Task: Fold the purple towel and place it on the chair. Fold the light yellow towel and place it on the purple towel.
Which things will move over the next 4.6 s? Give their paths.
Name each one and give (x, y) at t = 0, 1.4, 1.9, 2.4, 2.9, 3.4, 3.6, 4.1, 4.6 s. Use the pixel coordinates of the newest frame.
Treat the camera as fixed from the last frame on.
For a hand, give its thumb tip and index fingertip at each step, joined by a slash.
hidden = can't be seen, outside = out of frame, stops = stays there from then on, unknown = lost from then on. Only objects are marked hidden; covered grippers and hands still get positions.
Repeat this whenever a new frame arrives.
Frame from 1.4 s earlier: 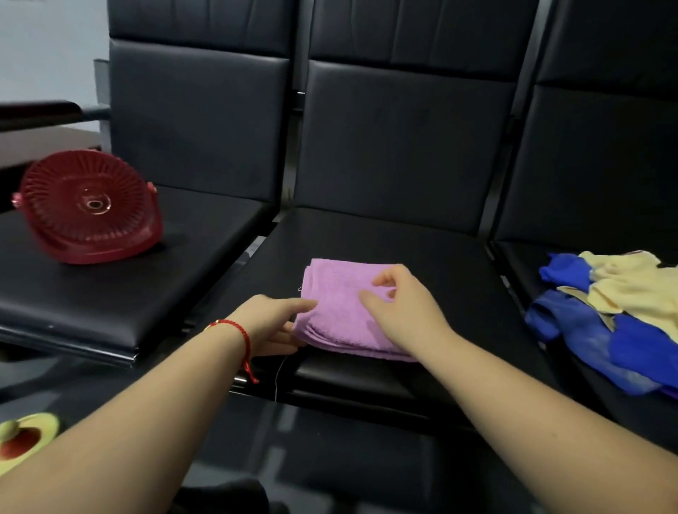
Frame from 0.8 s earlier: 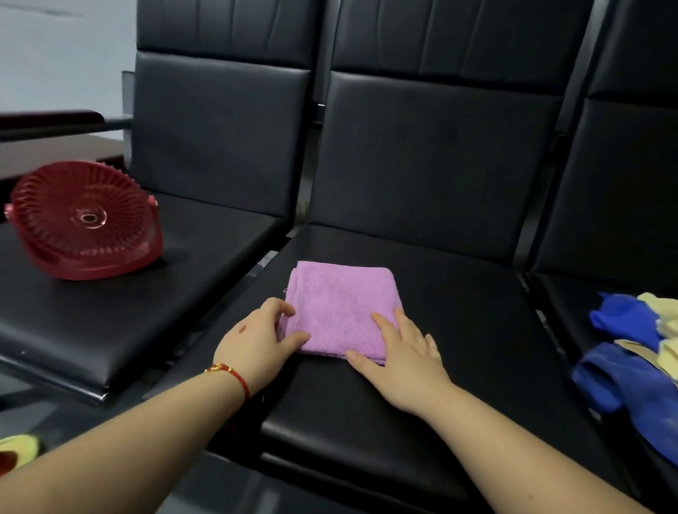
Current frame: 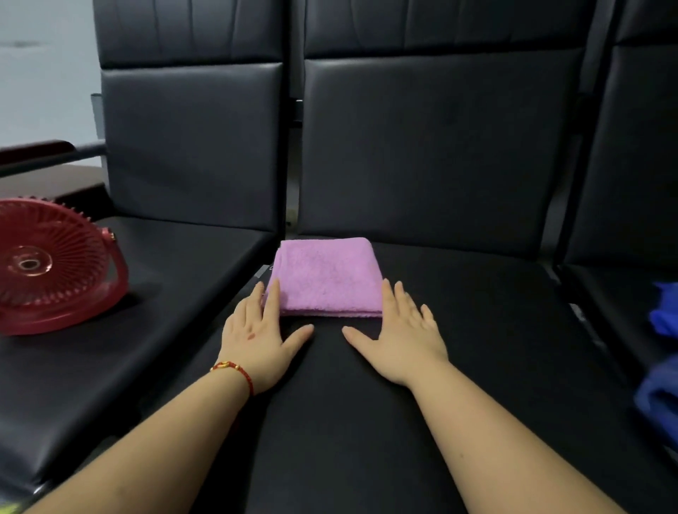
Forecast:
left hand: (308, 319)/(274, 273) outside outside outside (438, 454)/(436, 441) outside/(461, 503) outside (335, 378)/(364, 378) (300, 361)/(332, 374)
right hand: (345, 324)/(387, 275) outside outside outside (662, 388)/(623, 364) (536, 432)/(532, 403) (558, 450)/(549, 414) outside/(629, 513) outside

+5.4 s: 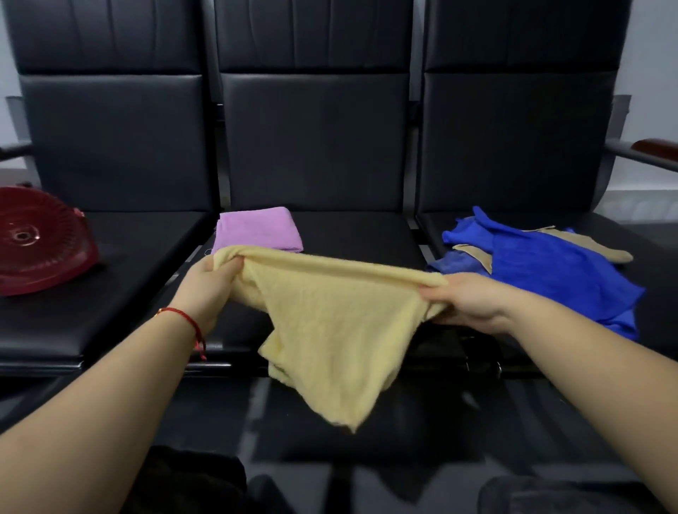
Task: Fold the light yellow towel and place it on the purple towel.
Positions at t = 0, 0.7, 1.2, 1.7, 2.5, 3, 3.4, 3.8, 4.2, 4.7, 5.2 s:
light yellow striped towel: (337, 323) (349, 344) (392, 376) (376, 343) (370, 391) (360, 386) (335, 329) (337, 299) (339, 293) (334, 280) (339, 276)
left hand: (240, 258)/(248, 256) (236, 268)/(253, 257) (228, 304)/(255, 299) (199, 227)/(218, 250) (228, 290)/(209, 323) (247, 290)/(244, 297) (278, 275)/(272, 251) (280, 245)/(276, 230) (283, 240)/(251, 227) (290, 264)/(269, 260) (265, 315)/(250, 319)
right hand: (414, 295)/(406, 295) (466, 275)/(440, 263) (459, 338)/(457, 305) (519, 237)/(499, 257) (490, 292)/(509, 320) (426, 280)/(418, 288) (377, 278)/(394, 245) (368, 244)/(377, 216) (372, 239)/(378, 234) (375, 271)/(396, 246) (439, 308)/(441, 309)

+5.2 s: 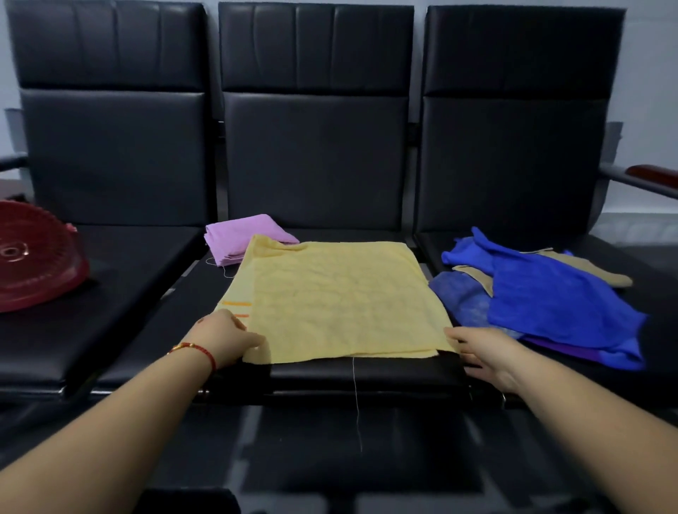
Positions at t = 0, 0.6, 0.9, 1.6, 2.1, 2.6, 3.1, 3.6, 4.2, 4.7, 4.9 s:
light yellow striped towel: (339, 299) (334, 297) (333, 295) (321, 298) (322, 299) (323, 297) (324, 296) (381, 310) (351, 363) (329, 342) (325, 331)
left hand: (261, 339)/(245, 343) (258, 344)/(258, 339) (241, 322)/(248, 300) (203, 337)/(202, 330) (212, 314)/(200, 317) (217, 329)/(202, 329) (207, 273)/(204, 279) (79, 115)/(72, 74) (212, 287)/(216, 283) (218, 249)/(222, 240) (223, 241)/(227, 234)
right hand: (441, 334)/(443, 335) (446, 320)/(455, 323) (443, 323)/(444, 322) (422, 333)/(429, 334) (419, 340)/(423, 345) (417, 331)/(423, 343) (440, 289)/(438, 295) outside (474, 277)/(472, 281) (424, 248)/(418, 244) (410, 227)/(407, 225)

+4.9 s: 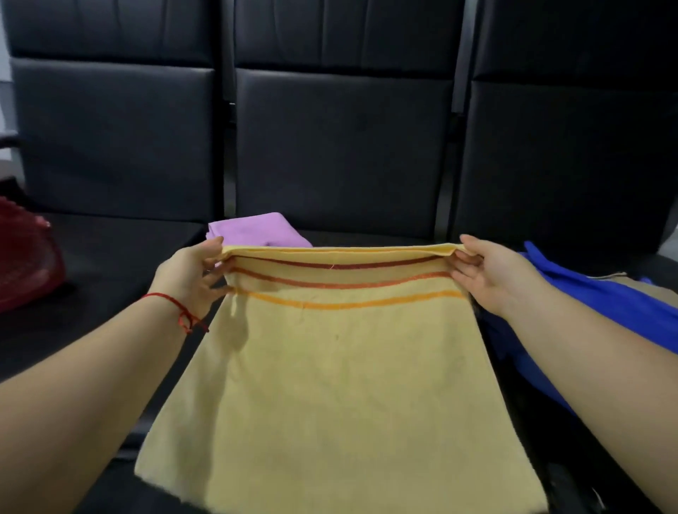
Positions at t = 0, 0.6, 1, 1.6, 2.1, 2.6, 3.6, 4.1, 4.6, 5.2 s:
light yellow striped towel: (344, 371) (342, 331) (342, 351) (340, 358) (339, 378) (318, 375) (268, 374) (282, 364) (280, 289) (257, 221)
left hand: (221, 249)/(228, 239) (219, 254)/(225, 246) (195, 322)/(207, 316) (197, 405)/(177, 422) (203, 410)/(191, 426) (203, 367)/(194, 387) (206, 363)/(196, 326) (230, 346)/(248, 354) (232, 288)/(236, 258) (228, 221)/(221, 203)
right hand: (458, 243)/(453, 239) (458, 251)/(456, 249) (481, 325)/(475, 323) (469, 367)/(510, 381) (488, 377)/(507, 360) (452, 304)/(466, 310) (316, 367)/(342, 377) (339, 353)/(309, 327) (322, 289)/(302, 249) (294, 216)/(278, 192)

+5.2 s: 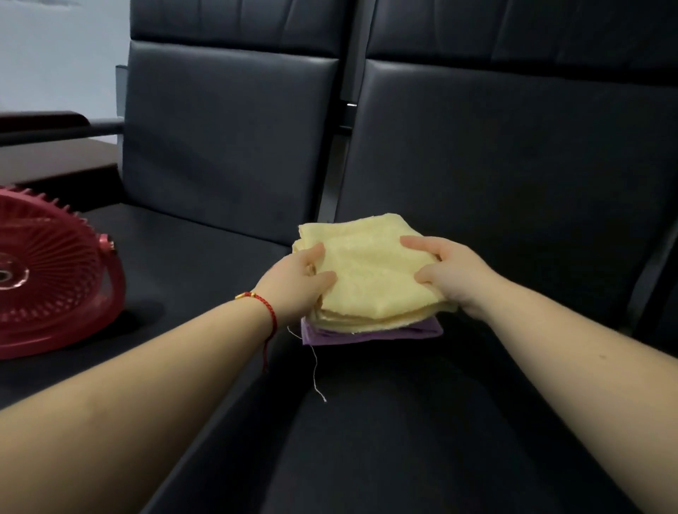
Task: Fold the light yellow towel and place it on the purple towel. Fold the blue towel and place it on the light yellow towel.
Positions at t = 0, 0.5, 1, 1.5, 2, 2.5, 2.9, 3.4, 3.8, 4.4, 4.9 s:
light yellow striped towel: (368, 272) (361, 293) (370, 296) stops
left hand: (332, 270)/(324, 239) (329, 300)/(327, 273) (413, 365)/(416, 321) outside outside unknown
right hand: (421, 273)/(402, 233) (405, 299)/(402, 273) (531, 459)/(534, 390) outside outside outside unknown

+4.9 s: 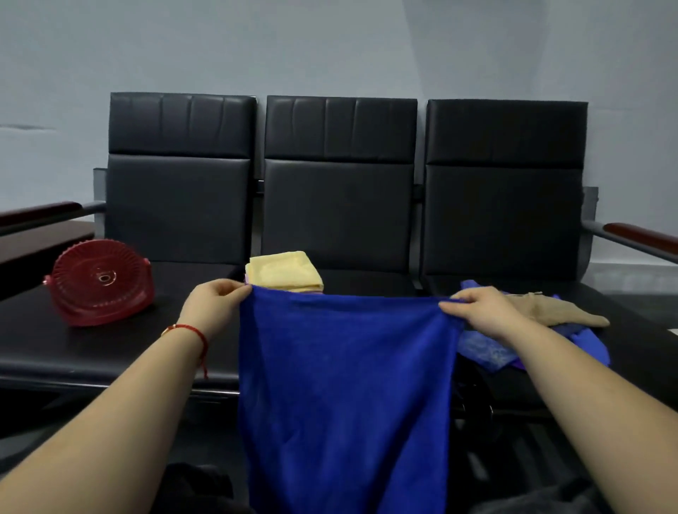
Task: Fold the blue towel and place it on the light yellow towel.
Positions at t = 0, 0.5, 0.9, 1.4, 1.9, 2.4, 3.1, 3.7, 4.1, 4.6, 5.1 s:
bright blue towel: (347, 397) (346, 395) (361, 374) (356, 373) (355, 380) (352, 367) (354, 355) (354, 357) (356, 360) (324, 370) (330, 362)
left hand: (250, 284)/(253, 292) (271, 326)/(280, 336) (280, 292)/(289, 283) (277, 306)/(282, 288) (276, 347)/(277, 328) (288, 327)/(275, 302) (280, 343)/(273, 329) (278, 363)/(265, 355) (281, 355)/(272, 356) (275, 338)/(276, 350) (281, 350)/(276, 348)
right hand: (438, 305)/(441, 312) (428, 334)/(418, 350) (416, 297)/(403, 292) (432, 292)/(419, 297) (425, 348)/(422, 353) (412, 328)/(417, 304) (434, 331)/(433, 315) (430, 359)/(439, 358) (425, 343)/(424, 344) (287, 331)/(290, 329) (339, 349)/(356, 353)

